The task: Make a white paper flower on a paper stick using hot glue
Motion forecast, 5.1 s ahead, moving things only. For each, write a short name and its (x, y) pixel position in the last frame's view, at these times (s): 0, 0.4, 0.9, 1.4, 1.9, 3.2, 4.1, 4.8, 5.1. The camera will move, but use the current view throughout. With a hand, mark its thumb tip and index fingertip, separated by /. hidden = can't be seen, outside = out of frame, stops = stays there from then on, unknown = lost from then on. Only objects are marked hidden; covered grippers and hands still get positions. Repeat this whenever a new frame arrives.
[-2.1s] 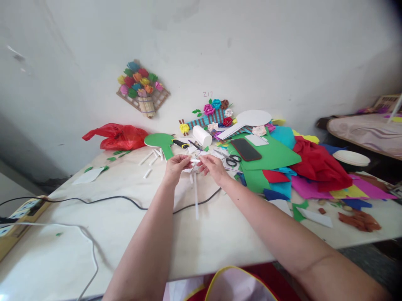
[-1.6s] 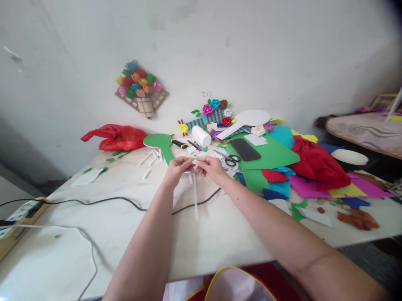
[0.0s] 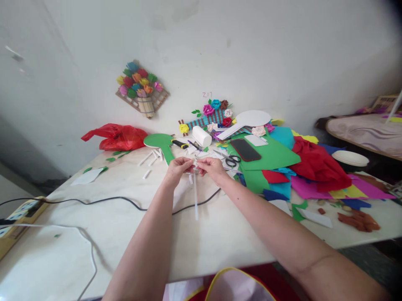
small rolled white paper tube: (195, 163) (195, 162) (194, 161) (196, 163) (140, 161) (136, 144) (142, 176) (146, 176) (146, 173)
white tissue paper sheet: (182, 187) (182, 187) (182, 187) (182, 187) (182, 187) (148, 181) (159, 151) (171, 148) (172, 149)
left hand: (193, 160)/(192, 163) (192, 159)/(190, 164) (192, 158)/(190, 158) (196, 161)/(193, 160) (142, 165)/(138, 164) (138, 146)/(137, 145) (143, 172)/(142, 173) (146, 174)/(144, 172) (145, 180)/(148, 171)
right hand: (196, 163)/(197, 164) (199, 160)/(198, 161) (199, 161)/(201, 160) (201, 159)/(202, 159) (203, 159)/(204, 167) (159, 179)/(157, 176) (167, 154)/(168, 156) (177, 149)/(178, 151) (178, 151)/(180, 153)

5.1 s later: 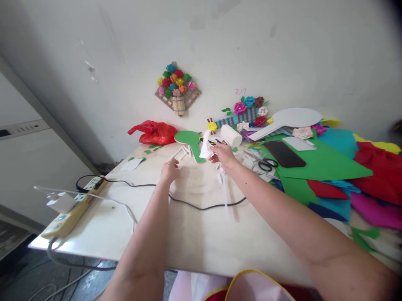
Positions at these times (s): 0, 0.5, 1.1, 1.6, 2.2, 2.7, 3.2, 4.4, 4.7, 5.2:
white tissue paper sheet: (205, 145) (206, 147) (214, 153) (206, 152) (208, 165) (210, 176) (213, 164) (202, 157) (200, 159) (203, 162)
left hand: (176, 172)/(178, 164) (171, 149)/(171, 154) (208, 153)/(206, 158) (199, 152)/(200, 152) (198, 160)/(200, 158) (204, 168)/(206, 168) (207, 159)/(207, 158) (191, 153)/(190, 153) (189, 153)/(189, 153) (195, 154)/(195, 155)
right hand: (210, 148)/(212, 150) (211, 150)/(213, 152) (224, 154)/(222, 156) (220, 156)/(222, 156) (229, 160)/(224, 156) (222, 154)/(219, 162) (224, 151)/(227, 158) (217, 172)/(220, 173) (220, 180)/(219, 178) (221, 163)/(223, 163)

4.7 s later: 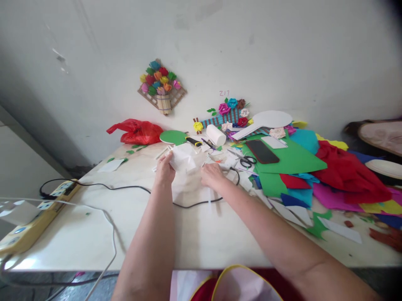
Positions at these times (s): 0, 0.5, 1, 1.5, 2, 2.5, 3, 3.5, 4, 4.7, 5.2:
white tissue paper sheet: (184, 158) (187, 162) (198, 176) (195, 162) (194, 170) (202, 173) stops
thin rolling stick: (203, 166) (204, 159) (193, 161) (194, 158) (195, 156) (197, 157) stops
left hand: (173, 152)/(173, 152) (179, 153)/(179, 155) (191, 164)/(193, 164) (183, 157)/(180, 158) (189, 158)/(186, 159) (191, 154)/(193, 157) (198, 161)/(195, 165) (197, 160)/(193, 166) (193, 157)/(192, 166) (197, 162)/(196, 163) (197, 161)/(195, 162)
right hand: (204, 178)/(204, 177) (205, 161)/(206, 162) (197, 163)/(199, 162) (201, 154)/(203, 153) (205, 159)/(205, 157) (204, 159)/(205, 157) (201, 159)/(202, 158) (200, 158)/(204, 162) (199, 156)/(203, 162) (204, 159)/(200, 160) (205, 161)/(199, 160)

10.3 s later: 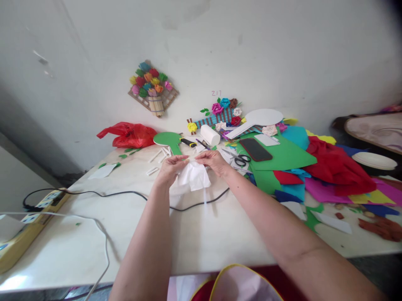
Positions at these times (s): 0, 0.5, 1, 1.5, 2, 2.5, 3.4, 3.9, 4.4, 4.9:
white tissue paper sheet: (193, 176) (191, 175) (197, 175) (198, 175) (197, 174) (199, 174) (200, 174) stops

